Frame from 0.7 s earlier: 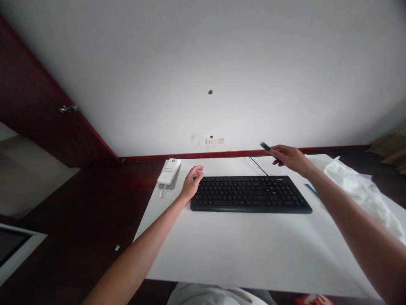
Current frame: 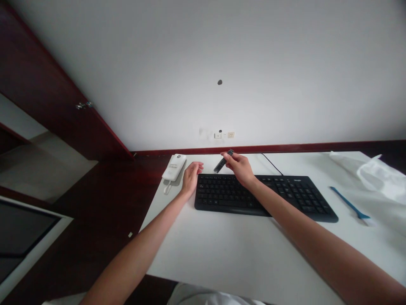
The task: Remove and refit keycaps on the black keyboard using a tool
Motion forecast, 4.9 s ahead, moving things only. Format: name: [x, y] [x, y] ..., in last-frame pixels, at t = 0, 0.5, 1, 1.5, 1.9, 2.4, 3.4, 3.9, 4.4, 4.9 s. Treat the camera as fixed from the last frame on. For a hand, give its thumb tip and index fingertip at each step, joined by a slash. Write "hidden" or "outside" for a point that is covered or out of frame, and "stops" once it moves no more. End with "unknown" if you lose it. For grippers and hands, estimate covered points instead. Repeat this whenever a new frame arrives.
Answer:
black keycap puller tool: [223, 161] [211, 166] [206, 170] [205, 173] [207, 171] [207, 171] stops
left hand: [197, 163]/[203, 166] [197, 163]/[204, 166] [197, 163]/[204, 167] [197, 163]/[204, 167] [197, 163]/[204, 167] [197, 163]/[203, 166] [202, 163]/[211, 168] [197, 155]/[208, 161] [200, 161]/[210, 167] [204, 163]/[206, 173]
right hand: [223, 155]/[221, 156] [208, 168]/[208, 169] [203, 174]/[207, 175] [203, 180]/[204, 178] [204, 177]/[206, 177] [205, 177]/[208, 177] [205, 180]/[208, 180] [205, 182]/[207, 180] [204, 181]/[205, 179] [212, 165]/[210, 171]

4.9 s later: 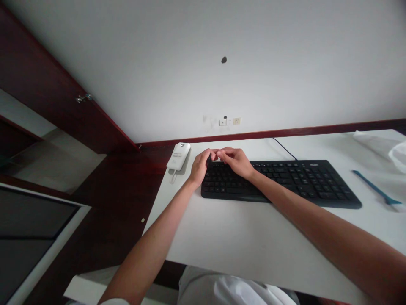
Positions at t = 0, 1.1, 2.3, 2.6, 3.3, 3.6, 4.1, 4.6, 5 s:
black keycap puller tool: [209, 160] [210, 161] [203, 159] [211, 162] [201, 159] [199, 159] [209, 163] [209, 161] [203, 160]
left hand: [210, 150]/[212, 161] [207, 149]/[211, 165] [202, 146]/[204, 163] [212, 150]/[212, 167] [196, 145]/[201, 161] [191, 146]/[196, 161] [209, 150]/[212, 167] [210, 147]/[210, 164] [199, 146]/[204, 161]
right hand: [218, 152]/[216, 159] [235, 139]/[223, 152] [232, 141]/[222, 154] [230, 141]/[221, 154] [231, 141]/[222, 154] [233, 139]/[224, 153] [232, 139]/[223, 153] [231, 140]/[223, 153] [226, 145]/[221, 155]

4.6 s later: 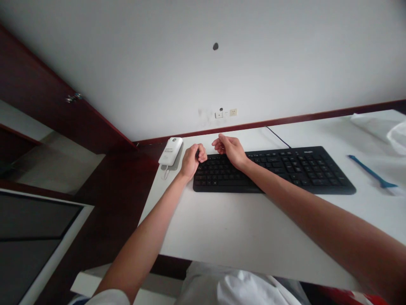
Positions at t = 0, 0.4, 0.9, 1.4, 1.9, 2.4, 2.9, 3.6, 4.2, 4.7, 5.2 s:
black keycap puller tool: [198, 155] [192, 153] [198, 153] [211, 142] [210, 145] [209, 147] [206, 148] [203, 149] [199, 155] [201, 156] [208, 146]
left hand: [198, 140]/[200, 157] [187, 140]/[193, 155] [189, 141]/[200, 149] [198, 166]/[202, 162] [200, 169]/[203, 163] [197, 172]/[202, 164] [197, 172]/[202, 164] [197, 170]/[201, 164] [196, 169]/[199, 159] [196, 169]/[200, 159] [198, 168]/[202, 162]
right hand: [220, 131]/[213, 146] [215, 137]/[212, 148] [200, 158]/[200, 153] [208, 144]/[213, 141] [207, 145]/[212, 139] [207, 151]/[211, 146] [204, 155]/[207, 148] [203, 157]/[205, 154] [202, 162]/[202, 159] [203, 161]/[206, 161] [206, 152]/[210, 149]

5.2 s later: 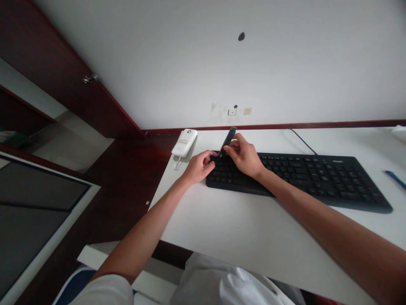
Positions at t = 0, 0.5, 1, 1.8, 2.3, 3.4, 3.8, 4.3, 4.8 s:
black keycap puller tool: [227, 141] [229, 141] [228, 143] [225, 145] [227, 144] [224, 143] [222, 143] [218, 144] [223, 143]
right hand: [225, 147]/[229, 144] [225, 142]/[232, 135] [226, 145]/[230, 139] [223, 151]/[227, 146] [223, 150]/[230, 147] [222, 148]/[224, 149] stops

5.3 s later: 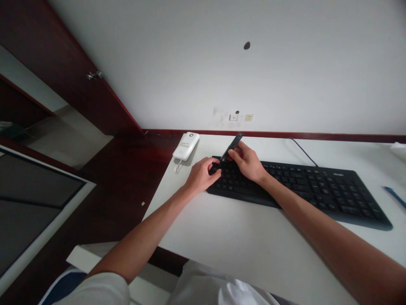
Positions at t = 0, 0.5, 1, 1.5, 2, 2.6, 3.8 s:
black keycap puller tool: [232, 147] [233, 149] [232, 150] [229, 151] [224, 150] [238, 144] [234, 148]
left hand: [219, 170]/[220, 164] [220, 173]/[220, 163] [216, 172]/[219, 164] [215, 172]/[219, 164] [214, 172]/[217, 164] [218, 172]/[220, 163] [228, 193]/[221, 164]
right hand: [229, 150]/[231, 151] [228, 152]/[234, 150] [226, 153]/[234, 144] [223, 157]/[232, 150] [221, 158]/[227, 155] [232, 146]/[236, 146] [230, 150]/[233, 148]

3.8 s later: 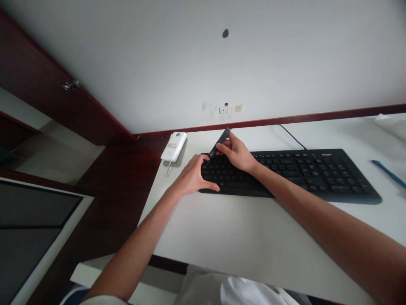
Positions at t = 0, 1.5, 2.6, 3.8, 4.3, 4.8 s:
black keycap puller tool: [220, 142] [210, 149] [211, 148] [216, 145] [212, 151] [213, 151]
left hand: [219, 190]/[210, 161] [218, 182]/[207, 164] [209, 170]/[208, 158] [208, 161]/[208, 154] [202, 157]/[200, 152] [202, 157]/[200, 153]
right hand: [216, 145]/[220, 142] [210, 157]/[211, 155] [211, 155]/[213, 153] [214, 147]/[214, 150] [213, 150]/[211, 154] [213, 150]/[213, 153]

